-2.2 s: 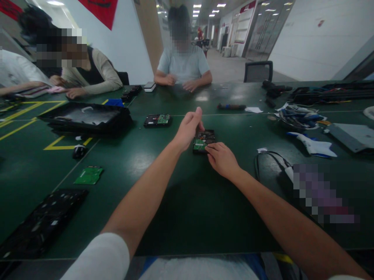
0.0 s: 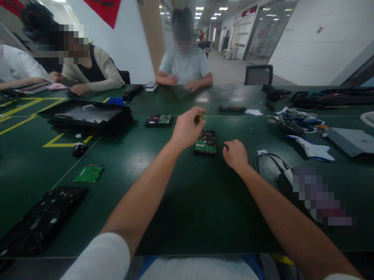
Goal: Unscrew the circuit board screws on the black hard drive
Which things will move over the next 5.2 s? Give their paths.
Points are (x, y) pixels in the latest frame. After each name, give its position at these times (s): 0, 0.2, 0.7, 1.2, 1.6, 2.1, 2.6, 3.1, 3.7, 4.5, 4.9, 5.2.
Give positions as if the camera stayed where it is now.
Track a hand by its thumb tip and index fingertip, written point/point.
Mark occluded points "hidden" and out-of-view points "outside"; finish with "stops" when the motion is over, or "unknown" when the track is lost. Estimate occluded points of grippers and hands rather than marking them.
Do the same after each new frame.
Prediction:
black and yellow screwdriver: (198, 122) (198, 122) (198, 123) (198, 123) (198, 123) (197, 123) (197, 123) (198, 123) (198, 124) (185, 147) (186, 151) (184, 152)
left hand: (203, 122)/(207, 113) (203, 122)/(207, 113) (204, 123)/(207, 114) (204, 124)/(207, 116) (203, 124)/(207, 115) (202, 123)/(206, 115) (202, 124)/(206, 116) (203, 124)/(207, 116) (203, 124)/(207, 116) (192, 130)/(193, 128) (192, 137)/(192, 135) (191, 138)/(191, 134)
right hand: (225, 146)/(223, 144) (226, 145)/(224, 146) (226, 145)/(224, 147) (226, 145)/(223, 147) (211, 146)/(209, 147) (204, 144)/(203, 146) (203, 147)/(201, 148) (205, 147)/(202, 147) (203, 146)/(202, 147) (216, 144)/(217, 140) unknown

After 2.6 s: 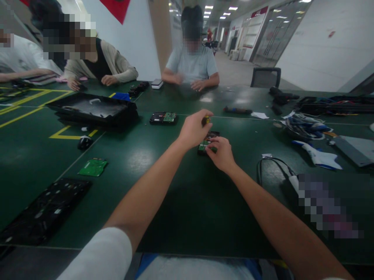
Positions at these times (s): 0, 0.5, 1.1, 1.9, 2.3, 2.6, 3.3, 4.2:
black hard drive with green circuit board: (208, 144) (208, 144) (208, 144) (210, 143) (208, 143) (207, 143) (202, 147) (202, 149)
black and yellow screwdriver: (205, 123) (205, 123) (205, 124) (190, 146) (190, 151) (189, 151) (183, 150) (184, 148)
left hand: (209, 124)/(213, 116) (210, 124)/(215, 117) (210, 125)/(215, 117) (198, 130)/(199, 128) (198, 137)/(197, 135) (196, 138)/(196, 134) (191, 137)/(191, 133) (193, 135)/(193, 133)
right hand: (208, 148)/(206, 149) (210, 148)/(207, 148) (208, 147)/(207, 148) (222, 146)/(222, 142) unknown

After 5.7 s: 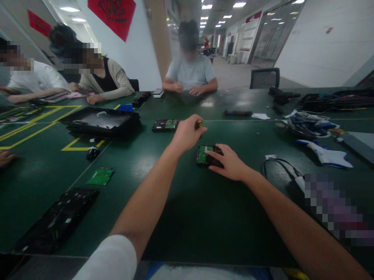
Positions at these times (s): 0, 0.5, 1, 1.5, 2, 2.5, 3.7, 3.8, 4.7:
black and yellow screwdriver: (198, 127) (199, 127) (200, 127) (200, 127) (200, 126) (200, 127) (203, 134) stops

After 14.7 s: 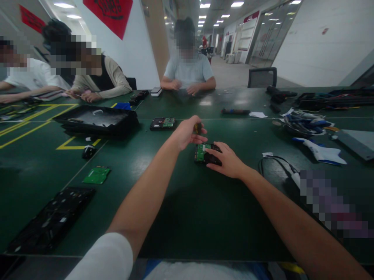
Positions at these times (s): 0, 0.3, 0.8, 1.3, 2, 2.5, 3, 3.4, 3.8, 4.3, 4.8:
left hand: (203, 119)/(203, 125) (202, 120)/(204, 125) (203, 120)/(204, 126) (205, 123)/(207, 127) (205, 121)/(205, 126) (206, 123)/(207, 128) (203, 121)/(205, 127) (205, 122)/(207, 127) (202, 122)/(206, 128) (205, 123)/(204, 130) (204, 123)/(206, 133)

